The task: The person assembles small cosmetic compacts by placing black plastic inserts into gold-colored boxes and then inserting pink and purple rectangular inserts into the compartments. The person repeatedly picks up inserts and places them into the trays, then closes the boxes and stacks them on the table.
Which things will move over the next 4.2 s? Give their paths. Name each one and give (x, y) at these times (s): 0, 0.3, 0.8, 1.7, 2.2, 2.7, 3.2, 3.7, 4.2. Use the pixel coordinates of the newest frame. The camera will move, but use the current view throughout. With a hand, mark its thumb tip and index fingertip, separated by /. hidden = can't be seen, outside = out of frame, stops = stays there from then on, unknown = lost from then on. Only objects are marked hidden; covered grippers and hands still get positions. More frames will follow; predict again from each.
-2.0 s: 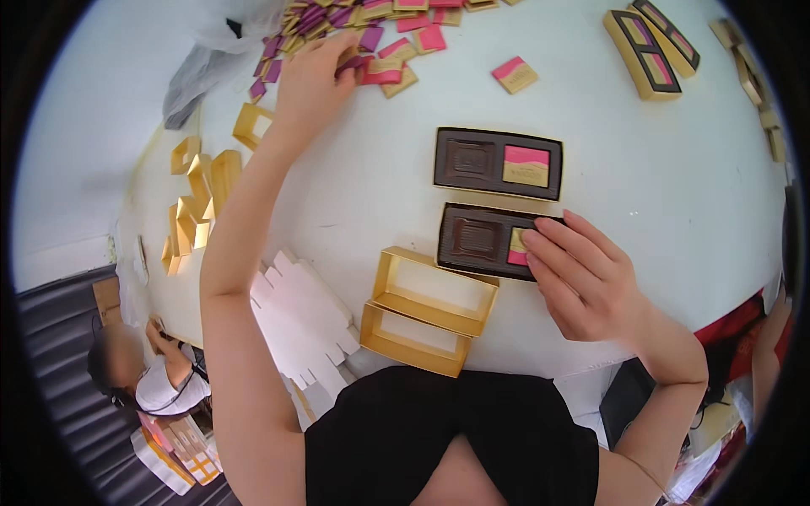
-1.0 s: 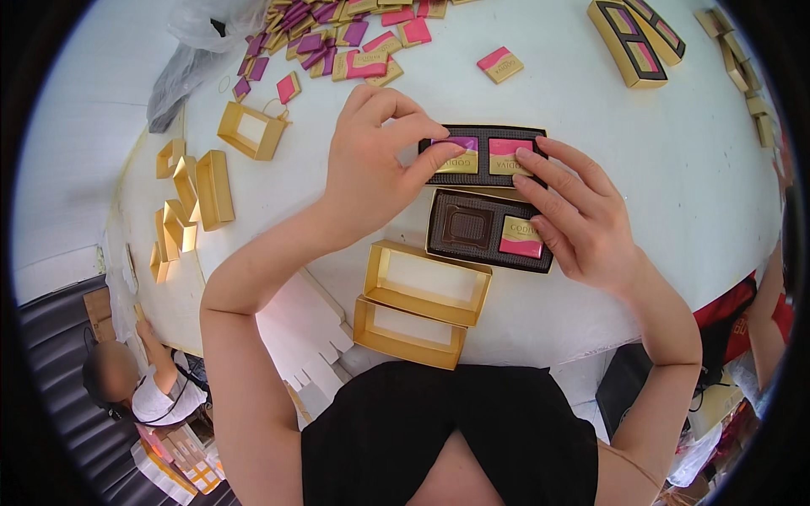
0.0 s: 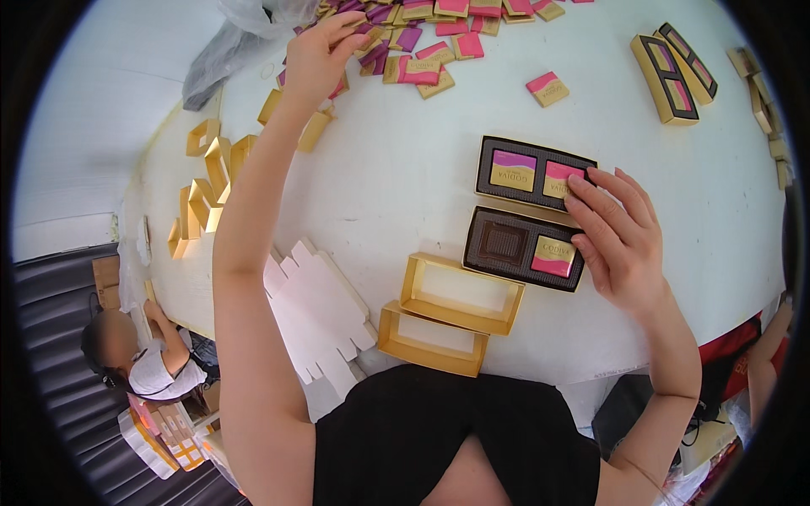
gold box with tray and pink chocolate: (537, 175) (535, 177) (536, 174) (684, 108) (690, 118) stops
gold box with tray and pink chocolate: (525, 249) (525, 249) (527, 246) (659, 139) (664, 144) stops
purple and gold chocolate square: (513, 171) (513, 171) (513, 171) (679, 97) (676, 97) (676, 97) hidden hidden hidden
purple and gold chocolate square: (362, 30) (434, 92) (512, 239) (657, 119) (654, 120) (654, 120) (654, 120) hidden hidden
open gold box: (462, 293) (462, 293) (462, 293) (462, 293) (488, 205) (468, 191) (464, 198) stops
open gold box: (433, 339) (433, 339) (433, 339) (433, 339) (433, 339) (434, 320) (442, 281) stops
clear plastic bag: (232, 44) (232, 44) (232, 44) (232, 44) (232, 44) (216, 56) (211, 47) (262, 36) (262, 48)
long stack of dark plastic trays: (213, 67) (213, 67) (213, 67) (213, 67) (213, 67) (213, 67) (213, 67) (234, 58) (231, 65)
left hand: (363, 37)/(363, 13) (427, 95)/(440, 67) (473, 250)/(508, 243) (418, 75)/(428, 50) (419, 83)/(424, 58) (276, 9)/outside (248, 31)/outside (246, 76)/(226, 52) (215, 75)/(213, 66)
right hand: (580, 235)/(577, 201) (578, 237)/(577, 203) (571, 241)/(572, 202) (677, 161)/(691, 128) (536, 259)/(529, 235) (474, 317)/(453, 259) (268, 4)/(261, 7) (247, 32)/(246, 38) (242, 52)/(248, 44)

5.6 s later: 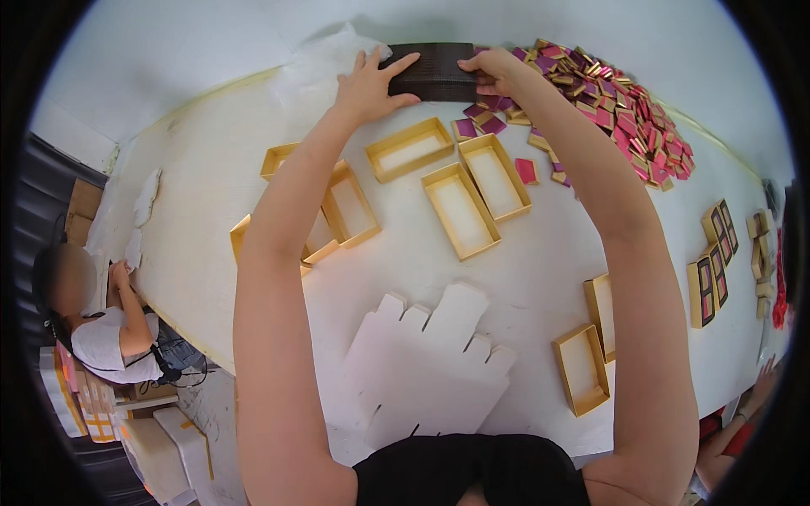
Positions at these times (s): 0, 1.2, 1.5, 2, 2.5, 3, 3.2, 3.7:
open gold box: (600, 314) (600, 314) (600, 314) (600, 314) (600, 314) (600, 314) (611, 294) (617, 290)
long stack of dark plastic trays: (430, 72) (422, 102) (418, 119) (418, 119) (418, 119) hidden hidden hidden
short stack of dark plastic trays: hidden hidden (589, 307) (524, 274) (542, 301) (551, 302) (546, 293) (544, 300)
dark plastic tray: hidden hidden (675, 283) (674, 292) (611, 275) (614, 259) stops
left hand: (414, 100)/(413, 54) (694, 161)/(681, 155) (620, 303)/(619, 262) (539, 273)/(552, 242) (557, 308)/(579, 266) (560, 307)/(583, 269) (557, 300)/(583, 260) (557, 300)/(581, 265)
right hand: (455, 61)/(460, 60) (675, 203)/(671, 221) (705, 314)/(687, 317) (662, 317)/(674, 291) (612, 307)/(618, 284) (603, 292)/(609, 271) (610, 281)/(608, 256) (623, 289)/(610, 264)

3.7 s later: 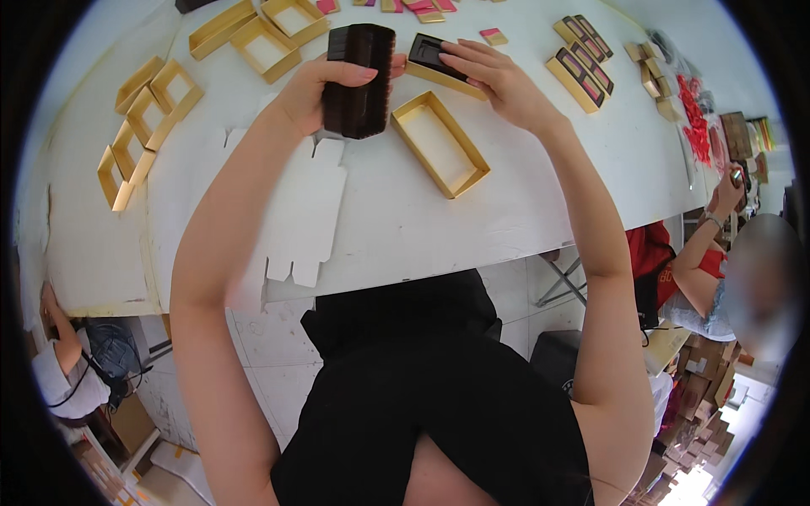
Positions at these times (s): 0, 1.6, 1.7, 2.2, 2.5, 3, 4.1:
open gold box: (439, 144) (439, 144) (438, 143) (436, 139) (442, 142) (445, 159) (450, 159)
short stack of dark plastic trays: (357, 81) (358, 117) (356, 124) (352, 130) (339, 79) (333, 95) (333, 95)
dark plastic tray: hidden (422, 132) (405, 125) (425, 132) (437, 140) (448, 153) (450, 158)
left hand: (368, 73)/(396, 50) (396, 79)/(389, 82) (398, 87)/(391, 92) (402, 97)/(395, 98) (354, 90)/(340, 47) (421, 185)/(435, 109) (417, 181)/(427, 112)
right hand: (470, 80)/(440, 55) (420, 122)/(434, 91) (403, 118)/(407, 90) (421, 113)/(440, 107) (443, 137)/(459, 131) (470, 156)/(481, 147) (474, 180)/(452, 151)

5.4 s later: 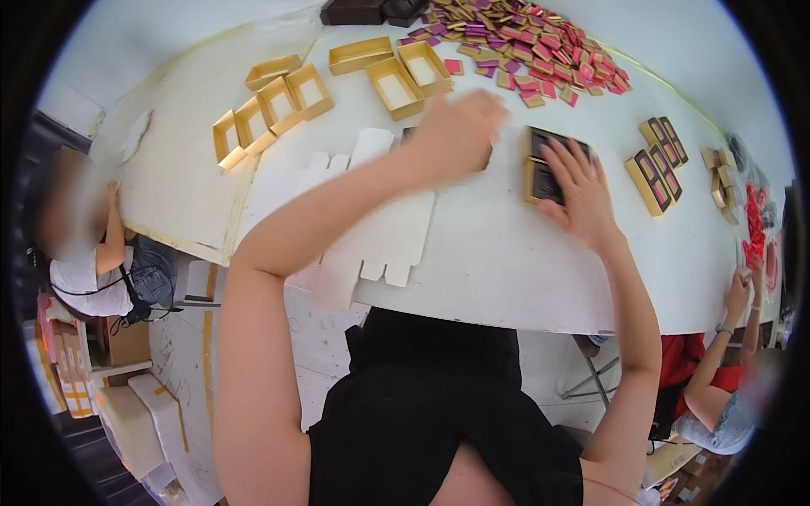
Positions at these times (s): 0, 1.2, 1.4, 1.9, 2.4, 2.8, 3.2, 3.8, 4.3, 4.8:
open gold box: (558, 147) (600, 183) stops
open gold box: (554, 185) (599, 220) stops
open gold box: (361, 54) (364, 49) (496, 109) (509, 164) stops
open gold box: (425, 66) (374, 68) (506, 147) (514, 217) stops
open gold box: (394, 89) (372, 95) (503, 192) (532, 266) stops
short stack of dark plastic trays: (449, 149) (497, 197) (623, 195) (533, 157) (447, 141) (459, 147) (452, 151) (464, 135) (497, 121) (455, 146)
dark plastic tray: (561, 144) (601, 177) stops
dark plastic tray: (557, 183) (606, 214) stops
dark plastic tray: hidden hidden hidden hidden (520, 165) (502, 172) (507, 169) (516, 160) stops
left hand: (487, 142)/(498, 113) (368, 85)/(366, 77) (493, 176)/(490, 163) (541, 190)/(533, 102) (424, 109)/(436, 119) (440, 119)/(447, 129) (436, 126)/(444, 137) (452, 108)/(456, 121) (470, 86)/(470, 81) (381, 80)/(408, 78)
right hand: (535, 205)/(548, 150) (505, 233)/(511, 166) (591, 224)/(629, 178) (555, 165)/(546, 146) (530, 172)/(523, 136) (509, 174)/(501, 148) (517, 172)/(496, 152) (561, 166)/(544, 148) (533, 122)/(531, 109) (597, 134)/(583, 103)

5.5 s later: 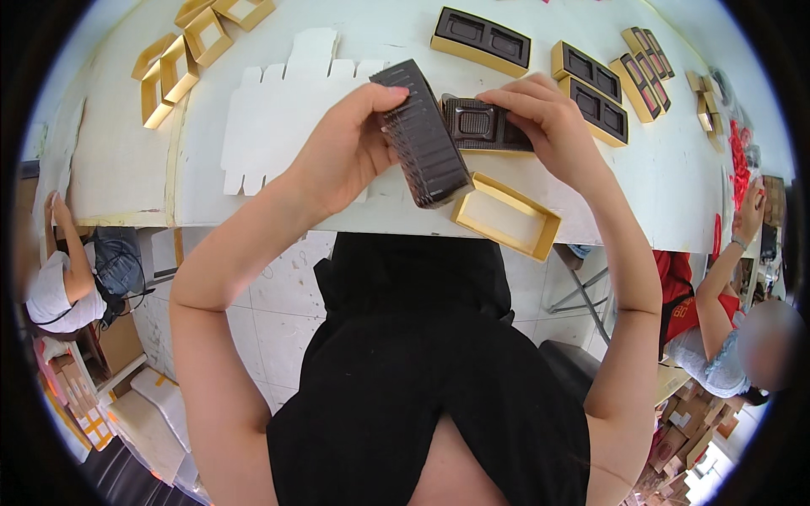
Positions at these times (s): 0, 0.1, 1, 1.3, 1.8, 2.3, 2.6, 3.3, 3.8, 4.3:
open gold box: (491, 134) (487, 130) (503, 99) (494, 97) (508, 52) (521, 53) stops
open gold box: (506, 216) (506, 216) (506, 216) (506, 216) (506, 216) (506, 216) (506, 216) (506, 216) (506, 216) (467, 115)
short stack of dark plastic trays: (420, 134) (425, 136) (326, 64) (326, 64) (336, 37) (548, 72) (589, 132) (574, 65) (456, 33) (460, 39)
dark plastic tray: (491, 125) (487, 122) (504, 94) (496, 92) (512, 47) (524, 52) stops
left hand: (391, 86)/(424, 96) (393, 89)/(425, 96) (482, 122)/(474, 70) (476, 123)/(475, 77) (350, 68)/(323, 65) outside/(400, 7) (474, 154)/(478, 118) outside (437, 23)/(450, 36) (441, 34)/(445, 33)
right hand: (517, 122)/(486, 97) (517, 112)/(487, 89) (533, 85)/(526, 74) (520, 97)/(517, 72) (515, 80)/(536, 39) (546, 112)/(561, 46) (583, 160)/(593, 113) (558, 101)/(589, 54) (477, 117)/(477, 77) (463, 129)/(467, 82)

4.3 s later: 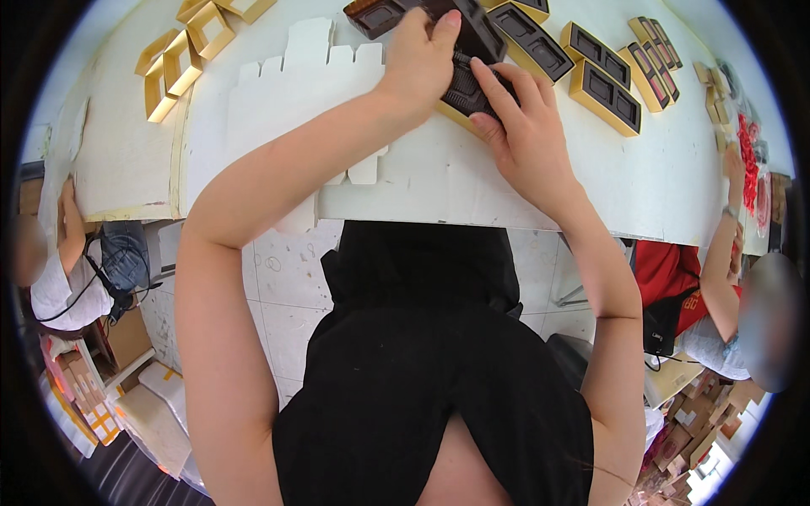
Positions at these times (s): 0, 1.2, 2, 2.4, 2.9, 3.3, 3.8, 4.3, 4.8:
open gold box: (596, 54) (596, 54) (596, 54) (596, 54) (596, 54) (596, 54) (596, 54) (586, 61) (578, 57)
open gold box: (605, 97) (605, 97) (605, 97) (605, 97) (675, 90) (717, 140) (710, 144) (653, 138) (593, 121)
open gold box: outside outside outside outside outside outside (556, 13) (496, 18) (497, 20)
open gold box: (528, 43) (528, 43) (528, 43) (567, 58) (570, 77) (556, 73) (546, 64) (456, 71) (462, 73)
open gold box: (475, 101) (482, 96) (494, 97) (558, 107) (562, 124) (559, 124) (567, 105) (494, 116) (499, 127)
short stack of dark plastic trays: (466, 25) hidden outside stops
dark plastic tray: (600, 53) (600, 53) (600, 53) (600, 53) (600, 53) (600, 53) (600, 53) (556, 71) (569, 69)
dark plastic tray: (610, 95) (610, 95) (610, 95) (610, 95) (677, 120) (703, 134) (721, 145) (656, 139) (595, 122)
dark plastic tray: outside outside outside outside outside outside (534, 11) (483, 23) (493, 24)
dark plastic tray: (530, 39) (530, 39) (530, 39) (574, 52) (578, 73) (564, 71) (552, 63) (460, 68) (463, 71)
dark plastic tray: (475, 89) (490, 92) (495, 92) (561, 105) (564, 122) (560, 122) (568, 102) (495, 115) (499, 125)
left hand: (447, 21)/(451, 20) (446, 124)/(464, 57) (449, 123)/(468, 76) (479, 21)/outside (601, 104)/(588, 33) (579, 129)/(591, 85) (603, 100)/(605, 62) (524, 102)/(548, 87) (531, 124)/(559, 92)
right hand: (471, 116)/(474, 68) (506, 118)/(488, 92) (488, 107)/(497, 40) (554, 117)/(555, 67) (618, 105)/(626, 71) (707, 115)/(722, 113) (692, 133)/(709, 129) (675, 145)/(666, 137) (627, 50)/(647, 46)

